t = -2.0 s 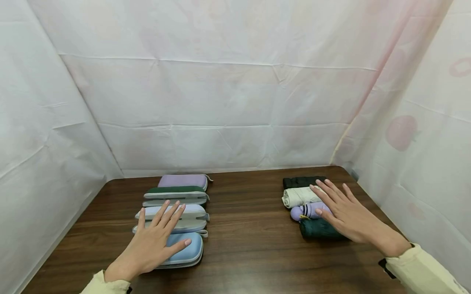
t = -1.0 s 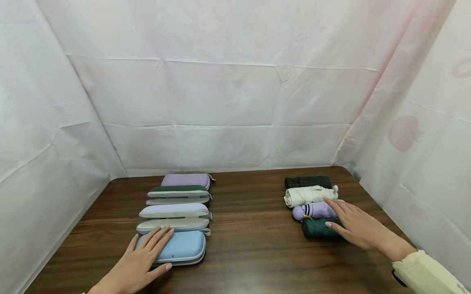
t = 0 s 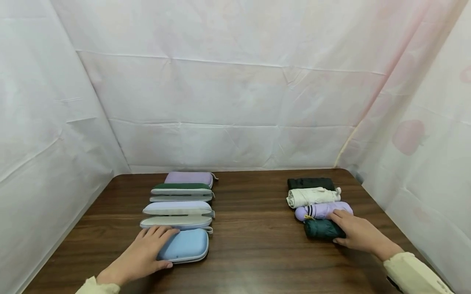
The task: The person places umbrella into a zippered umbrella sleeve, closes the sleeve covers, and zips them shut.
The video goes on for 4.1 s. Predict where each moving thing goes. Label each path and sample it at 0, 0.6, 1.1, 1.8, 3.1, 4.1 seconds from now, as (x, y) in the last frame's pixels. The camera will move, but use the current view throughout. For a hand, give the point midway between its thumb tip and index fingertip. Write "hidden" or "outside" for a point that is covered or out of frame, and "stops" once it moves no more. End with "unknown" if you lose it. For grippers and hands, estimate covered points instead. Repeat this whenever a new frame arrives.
light blue zippered case: (175, 245) (187, 246) (216, 241) (248, 234) (252, 231) (255, 230)
dark green folded umbrella: (333, 229) (333, 229) (333, 229) (333, 229) (329, 236) (288, 241)
left hand: (174, 250) (187, 243) (216, 232) (253, 223) (257, 220) (259, 219)
right hand: (331, 233) (331, 234) (331, 234) (331, 233) (327, 240) (287, 243)

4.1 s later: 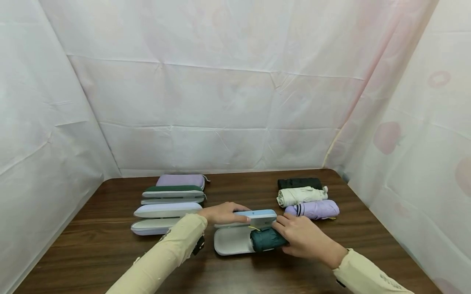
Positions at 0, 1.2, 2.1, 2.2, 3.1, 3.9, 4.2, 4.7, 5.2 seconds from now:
light blue zippered case: (246, 229) (251, 228) (251, 225) (251, 225) (252, 239) stops
dark green folded umbrella: (278, 238) (251, 242) (251, 240) (251, 240) hidden hidden hidden hidden hidden
left hand: (250, 218) (256, 220) (257, 221) (256, 221) (256, 239) (239, 230) (232, 233) (228, 233) (222, 235)
right hand: (277, 240) (246, 244) (268, 229) (272, 223) (267, 236) (268, 245) (266, 246) (254, 244) (254, 244)

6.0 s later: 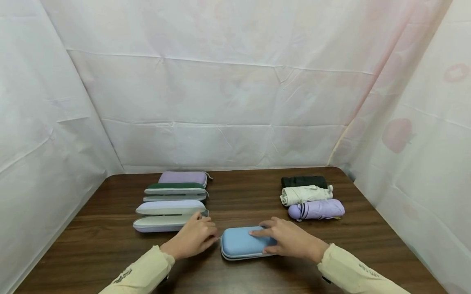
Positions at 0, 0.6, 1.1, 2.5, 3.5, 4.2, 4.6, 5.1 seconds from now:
light blue zippered case: (252, 243) (253, 244) (251, 248) (245, 251) (240, 252) (243, 249) (245, 244) (247, 243)
left hand: (214, 241) (215, 243) (219, 244) (226, 246) (218, 247) (212, 245) (206, 251) (209, 259)
right hand: (255, 245) (252, 247) (248, 250) (246, 252) (244, 246) (247, 247) stops

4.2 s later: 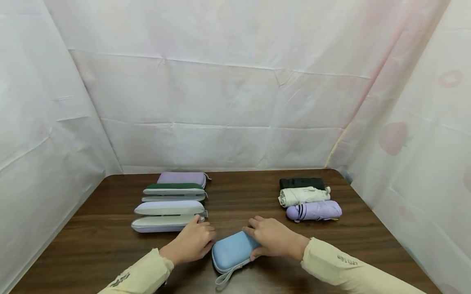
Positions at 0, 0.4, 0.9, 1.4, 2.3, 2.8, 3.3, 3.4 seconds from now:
light blue zippered case: (241, 249) (244, 245) (246, 244) (246, 243) (248, 241) (248, 232) (249, 199) (250, 195)
left hand: (210, 245) (204, 252) (208, 259) (220, 269) (224, 244) (226, 232) (229, 200) (230, 196)
right hand: (246, 247) (246, 246) (247, 244) (246, 243) (266, 244) (265, 233) (265, 200) (265, 196)

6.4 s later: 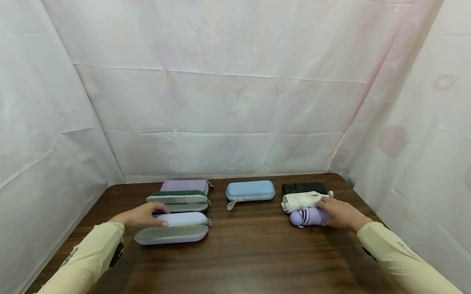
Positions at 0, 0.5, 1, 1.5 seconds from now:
pale lavender oval zippered case: (172, 228) (171, 231) (178, 233) (205, 224)
left hand: (166, 223) (168, 229) (178, 224) (201, 214)

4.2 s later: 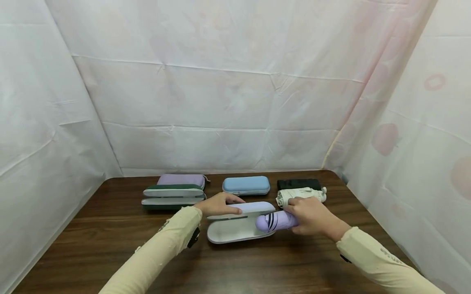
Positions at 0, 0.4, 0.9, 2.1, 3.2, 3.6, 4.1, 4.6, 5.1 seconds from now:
pale lavender oval zippered case: (241, 222) (243, 221) (246, 219) (248, 221) (249, 229) stops
lavender folded umbrella with black stripes: (285, 220) (270, 221) (254, 222) (247, 231) hidden hidden hidden hidden hidden
left hand: (242, 209) (245, 209) (247, 205) (250, 208) (254, 230) (253, 232) (240, 218) (238, 221) (230, 222)
right hand: (290, 224) (275, 225) (258, 224) (250, 234) (260, 226) (261, 229) stops

